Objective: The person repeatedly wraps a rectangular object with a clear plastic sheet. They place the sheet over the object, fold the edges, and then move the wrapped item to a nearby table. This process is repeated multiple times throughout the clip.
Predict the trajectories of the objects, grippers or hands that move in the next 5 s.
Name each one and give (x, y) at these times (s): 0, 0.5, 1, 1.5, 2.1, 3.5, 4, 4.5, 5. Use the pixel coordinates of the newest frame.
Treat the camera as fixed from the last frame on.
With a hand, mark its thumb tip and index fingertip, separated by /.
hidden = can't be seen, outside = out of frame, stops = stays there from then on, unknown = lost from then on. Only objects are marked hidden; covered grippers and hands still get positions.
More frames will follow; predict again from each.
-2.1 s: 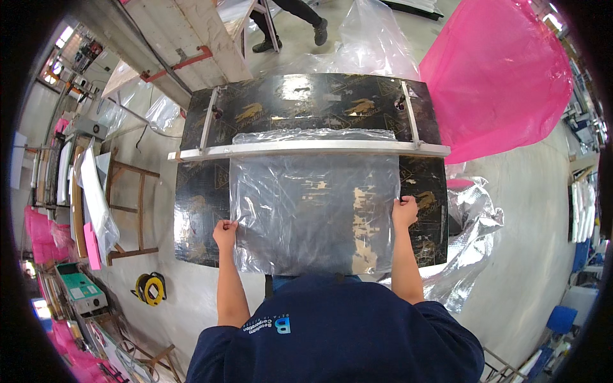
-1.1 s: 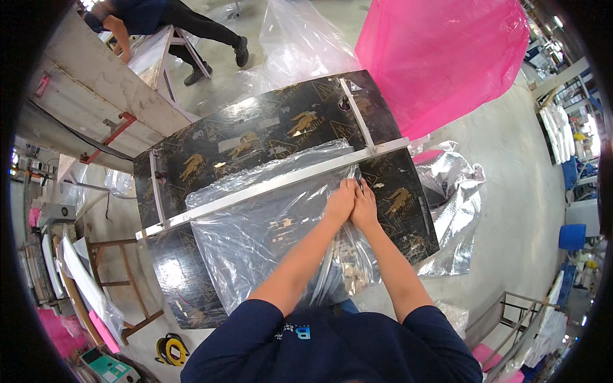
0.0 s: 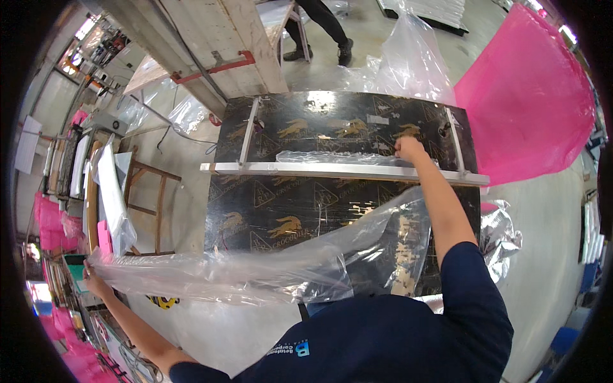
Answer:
clear plastic bag: (292, 268) (328, 258) (332, 282) (294, 273) (313, 317) (437, 376) outside outside (484, 364)
narrow clear plastic strip: (343, 157) (458, 130) hidden hidden hidden hidden hidden hidden hidden
left hand: (91, 261)/(91, 265) (277, 282)/(273, 279) (300, 269)/(297, 268) (308, 281)/(305, 281) (307, 335)/(316, 331) (405, 321)/(407, 317) outside (407, 336)/(406, 332) (520, 359)/(519, 353)
right hand: (402, 154)/(402, 149) (491, 186)/(492, 185) (426, 270)/(431, 271) (372, 253)/(374, 250) (389, 359)/(385, 354) outside outside outside (461, 371)/(461, 357)

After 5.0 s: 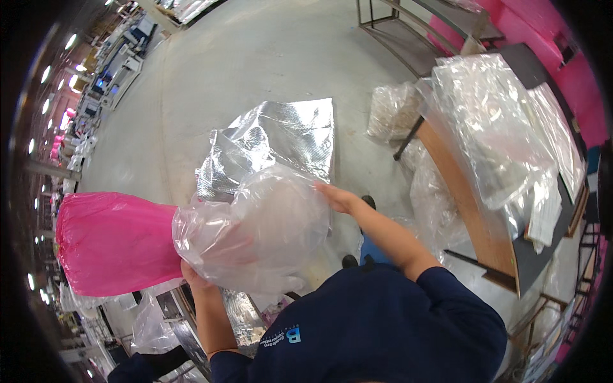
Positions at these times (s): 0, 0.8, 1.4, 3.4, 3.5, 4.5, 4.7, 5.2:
clear plastic bag: (257, 230) (350, 160) (434, 150) (503, 137) stops
crumpled bundle of clear plastic bags: outside outside outside outside outside (414, 53) (360, 66) (295, 103)
clear plastic bag: hidden hidden hidden outside outside (321, 42) (289, 43) (245, 41)
left hand: (182, 260)/(193, 231) (290, 153)/(290, 143) (405, 10)/(415, 12) outside outside (412, 27)/(419, 33) (372, 36)/(376, 46) (299, 79)/(292, 92)
right hand: (318, 186)/(309, 190) (417, 167)/(409, 157) (545, 240)/(543, 251) outside outside (268, 38)/(267, 41) (258, 42)/(258, 46) (221, 11)/(214, 13)

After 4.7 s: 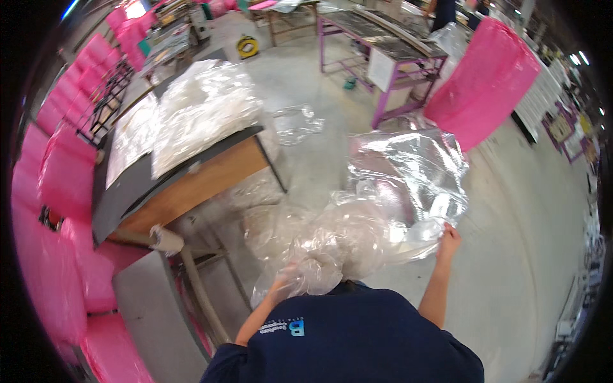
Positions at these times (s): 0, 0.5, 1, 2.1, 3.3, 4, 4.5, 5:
crumpled bundle of clear plastic bags: (316, 244) (387, 176) (432, 85) (395, 53) stops
clear plastic bag: (407, 244) (461, 222) (430, 94) (363, 32) (354, 14) (356, 58) (348, 33) (353, 38)
left hand: (294, 267)/(291, 257) (383, 159)/(388, 151) (401, 94)/(415, 68) (358, 14)/(356, 14) outside (350, 29)/(352, 30) (359, 28)/(363, 30) outside
right hand: (446, 228)/(444, 225) (512, 249)/(518, 245) (453, 86)/(452, 77) (380, 54)/(382, 54) (338, 67)/(345, 69) (317, 75)/(318, 79) (359, 41)/(363, 46) (339, 86)/(336, 100)

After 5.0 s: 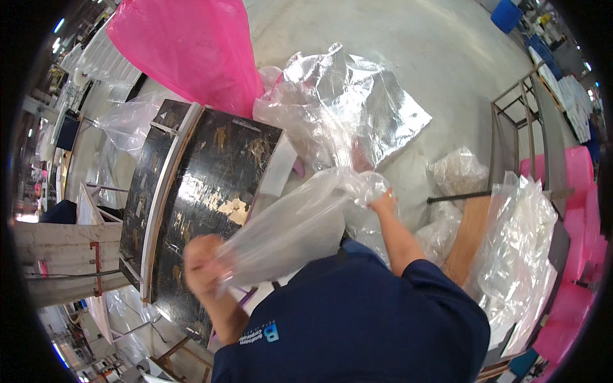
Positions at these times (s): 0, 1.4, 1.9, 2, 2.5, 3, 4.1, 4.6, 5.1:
clear plastic bag: (306, 220) (214, 290) (271, 233) (283, 224) (313, 240) (349, 198) (336, 210) (397, 227) (401, 70)
right hand: (366, 203)/(394, 187) (321, 166)/(318, 158) (342, 210)/(341, 204) (363, 203)/(374, 190) (444, 206)/(444, 202) (431, 164)/(429, 166) (349, 223)/(343, 211) (509, 229)/(505, 219) (593, 139)/(596, 134)

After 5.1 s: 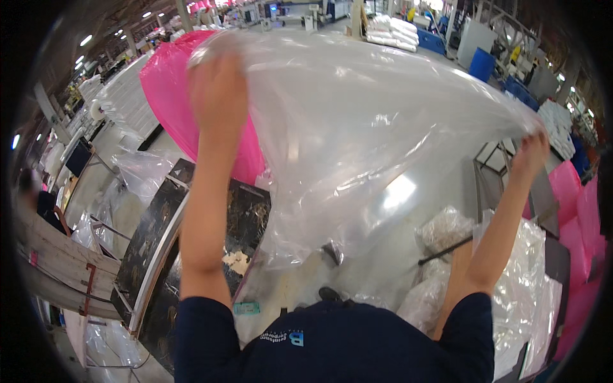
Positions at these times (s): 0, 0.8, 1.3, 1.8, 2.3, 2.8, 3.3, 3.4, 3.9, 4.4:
clear plastic bag: (354, 134) (364, 186) (326, 230) (229, 295) (207, 287) (197, 289) (199, 287) (198, 288) (197, 289) (203, 284)
left hand: (241, 70)/(237, 62) (282, 250)/(276, 236) (254, 282)/(248, 281) (191, 369)/(189, 369) (166, 321)/(170, 325) (153, 316)/(157, 320) (160, 317)/(161, 320) (157, 316)/(159, 320) (156, 317)/(158, 321) (159, 308)/(161, 308)
right hand: (533, 131)/(536, 125) (443, 231)/(443, 227) (419, 152)/(412, 150) (262, 176)/(258, 180) (215, 216)/(218, 218) (200, 214)/(201, 215) (203, 211)/(205, 207) (202, 213)/(205, 207) (202, 219)/(206, 211) (213, 204)/(214, 204)

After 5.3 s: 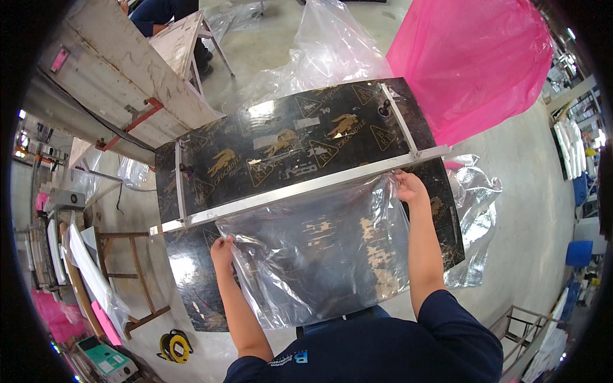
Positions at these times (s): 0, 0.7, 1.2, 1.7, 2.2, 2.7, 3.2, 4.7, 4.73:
clear plastic bag: (316, 249) (314, 248) (318, 244) (317, 240) (317, 236) (322, 234) (318, 235) (312, 243) (313, 242)
left hand: (230, 239)/(230, 239) (226, 230)/(222, 234) (231, 229)/(229, 232) (225, 232)/(216, 233) (220, 196)/(216, 195) (229, 186)/(221, 185) (219, 188)/(214, 187) (237, 277)/(237, 280) (237, 276)/(237, 278)
right hand: (394, 173)/(391, 168) (391, 176)/(404, 175) (402, 151)/(406, 144) (386, 157)/(386, 156) (386, 148)/(386, 144) (388, 136)/(385, 135) (403, 148)/(407, 143) (392, 217)/(401, 214) (393, 216)/(401, 214)

